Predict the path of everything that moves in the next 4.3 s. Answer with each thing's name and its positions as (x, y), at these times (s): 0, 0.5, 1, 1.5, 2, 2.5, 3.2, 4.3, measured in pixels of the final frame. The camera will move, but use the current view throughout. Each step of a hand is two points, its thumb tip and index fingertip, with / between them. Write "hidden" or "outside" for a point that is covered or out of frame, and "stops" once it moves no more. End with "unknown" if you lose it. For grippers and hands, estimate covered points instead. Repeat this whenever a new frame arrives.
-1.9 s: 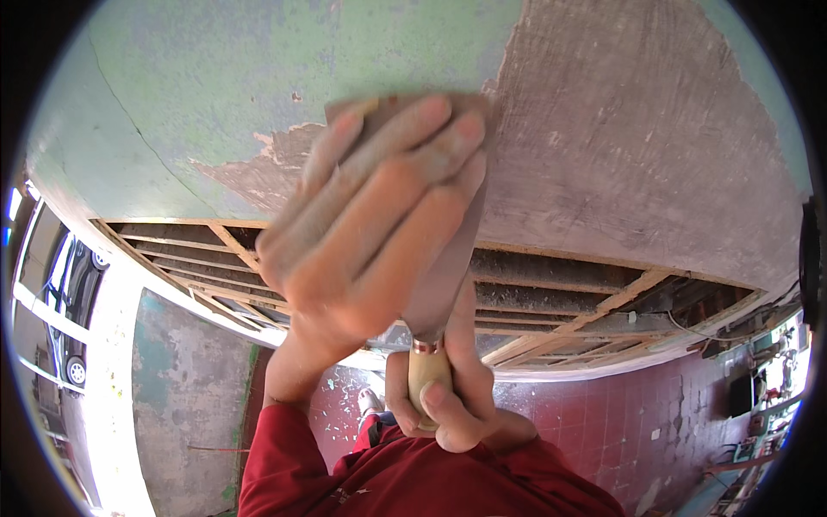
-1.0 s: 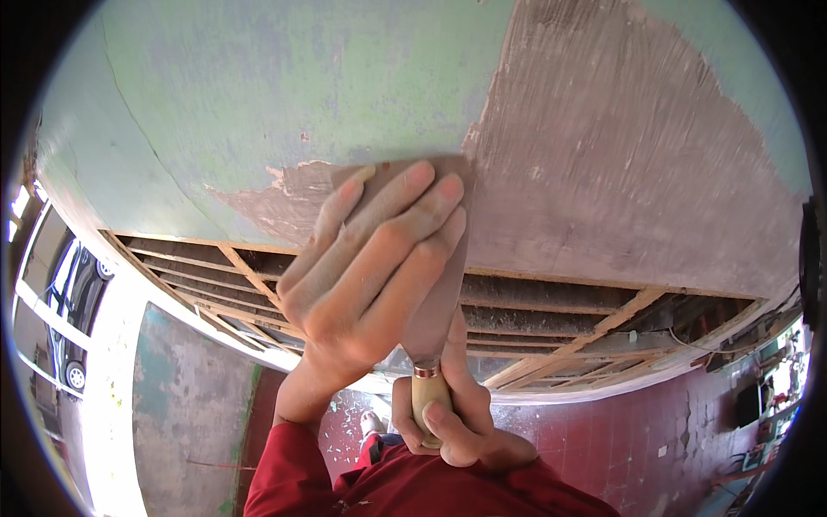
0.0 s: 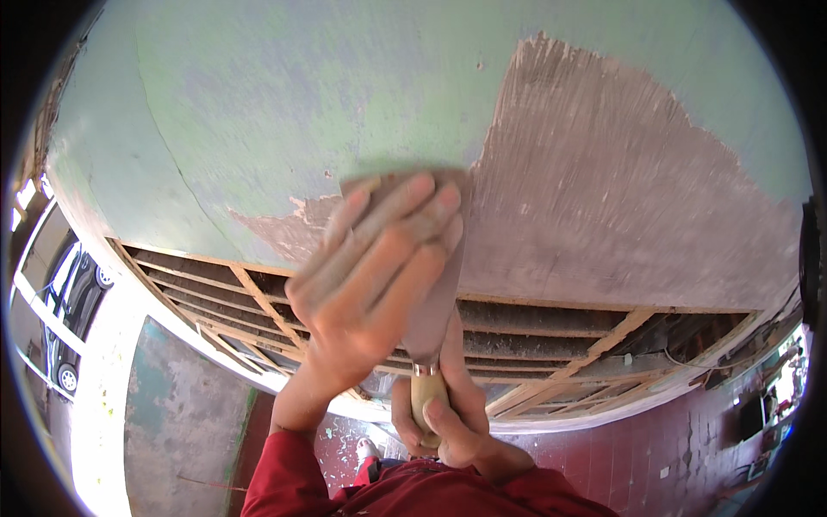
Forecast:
metal paint scraper with wooden handle: (419, 291) (430, 308) (430, 293) (414, 298) (415, 296) (407, 280) (411, 268) (425, 250)
left hand: (437, 248)/(440, 234) (436, 264)/(443, 249) (446, 240)/(455, 225) (384, 333)/(354, 268) (431, 236)/(418, 213) (420, 210)/(407, 192) (426, 198)/(409, 176) (438, 178)/(392, 141)
right hand: (426, 402)/(440, 302) (444, 407)/(448, 307) (445, 402)/(454, 299) (435, 398)/(434, 311) (422, 393)/(431, 294) (410, 383)/(413, 287) (418, 373)/(428, 272) (453, 361)/(445, 255)

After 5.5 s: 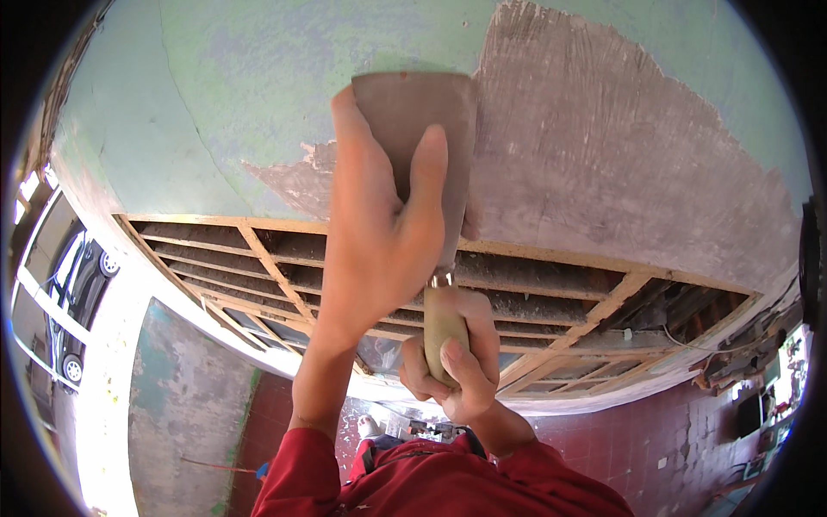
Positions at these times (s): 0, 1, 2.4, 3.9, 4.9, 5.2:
metal paint scraper with wooden handle: (430, 200) (433, 158) (461, 297) (485, 244) (482, 232) (480, 234)
left hand: (444, 136)/(410, 102) (433, 89)/(403, 47) (444, 270)/(449, 187) (460, 192)/(466, 226) (455, 171)/(449, 224) (455, 176)/(447, 226)
right hand: (451, 347)/(436, 278) (451, 324)/(454, 312) (478, 386)/(449, 307) (481, 336)/(441, 291) (470, 320)/(436, 266) (470, 319)/(434, 274)

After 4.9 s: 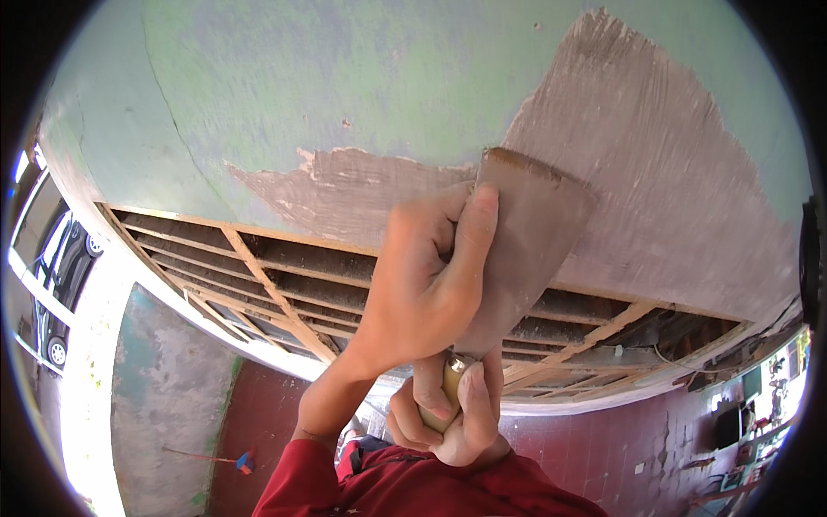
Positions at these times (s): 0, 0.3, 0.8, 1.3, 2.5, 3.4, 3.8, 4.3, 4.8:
metal paint scraper with wooden handle: (507, 269) (505, 272) (498, 267) (494, 268) (504, 251) (499, 282) (502, 276) (505, 261) (525, 237)
left hand: (483, 196)/(469, 254) (482, 201)/(466, 257) (486, 180)/(467, 233) (478, 204)/(469, 255) (489, 195)/(478, 223) (489, 212)/(477, 242) (487, 202)/(473, 234) (491, 185)/(472, 214) (505, 177)/(491, 202)
right hand: (484, 363)/(451, 302) (484, 362)/(448, 311) (482, 342)/(439, 306) (485, 339)/(435, 314) (490, 330)/(434, 310) (486, 348)/(431, 320) (483, 346)/(425, 319) (485, 334)/(428, 300) (497, 318)/(434, 304)

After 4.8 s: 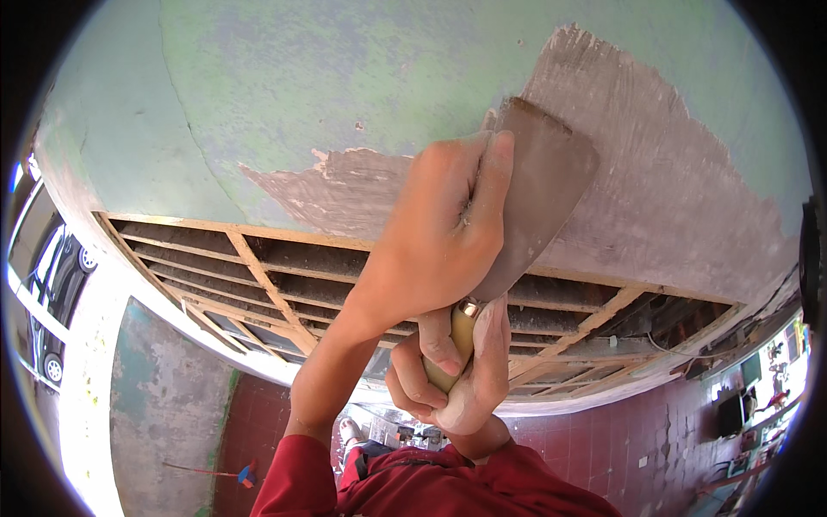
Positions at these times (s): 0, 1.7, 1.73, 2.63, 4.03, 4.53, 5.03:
metal paint scraper with wooden handle: (517, 222) (516, 239) (518, 230) (515, 242) (518, 228) (520, 239) (542, 207)
left hand: (497, 171)/(485, 194) (501, 166)/(502, 226) (501, 160)/(502, 221) (507, 161)/(503, 222) (509, 153)/(502, 209) (511, 145)/(502, 204) (531, 114)/(520, 160)
right hand: (496, 296)/(440, 286) (514, 313)/(459, 287) (516, 306)/(458, 280) (506, 303)/(455, 296) (515, 295)/(460, 265) (521, 304)/(463, 276) (538, 273)/(473, 245)

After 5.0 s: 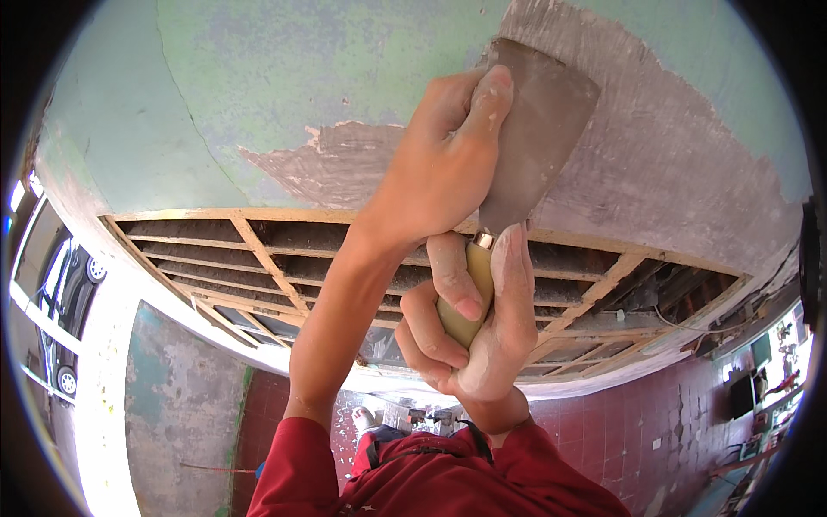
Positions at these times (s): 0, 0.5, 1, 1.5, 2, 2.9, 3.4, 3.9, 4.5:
metal paint scraper with wooden handle: (519, 162) (514, 178) (526, 132) (529, 130) (540, 131) (545, 138) (551, 131) (552, 115) (557, 109)
left hand: (501, 76)/(499, 123) (492, 87)/(492, 134) (505, 52)/(507, 106) (505, 35)/(500, 98) (512, 37)/(507, 102) (511, 33)/(515, 97) (529, 33)/(524, 101) (520, 24)/(519, 88) (519, 20)/(515, 84)
right hand: (521, 225)/(453, 199) (516, 234)/(458, 218) (526, 205)/(456, 179) (547, 196)/(457, 182) (557, 199)/(480, 218) (563, 198)/(488, 157) (573, 191)/(502, 183) (572, 182)/(498, 182) (565, 179)/(498, 169)

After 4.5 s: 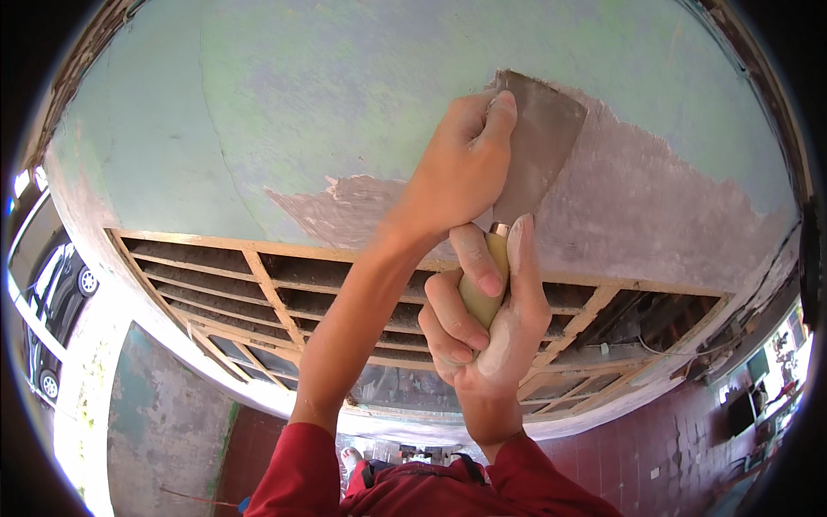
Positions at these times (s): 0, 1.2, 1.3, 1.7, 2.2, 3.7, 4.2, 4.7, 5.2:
metal paint scraper with wooden handle: (526, 168) (522, 170) (514, 178) (508, 194) (511, 174) (481, 261) (486, 237) (482, 240) (477, 237)
left hand: (499, 95)/(495, 147) (492, 95)/(492, 145) (492, 106)/(495, 154) (495, 115)/(493, 124) (485, 99)/(489, 147) (432, 294)/(445, 277) (481, 216)/(496, 180) stops
right hand: (531, 223)/(479, 217) (526, 220)/(475, 223) (523, 227)/(470, 226) (510, 238)/(474, 226) (517, 224)/(464, 213) (477, 329)/(452, 291) (468, 308)/(437, 273) (464, 316)/(444, 263) (460, 318)/(442, 261)

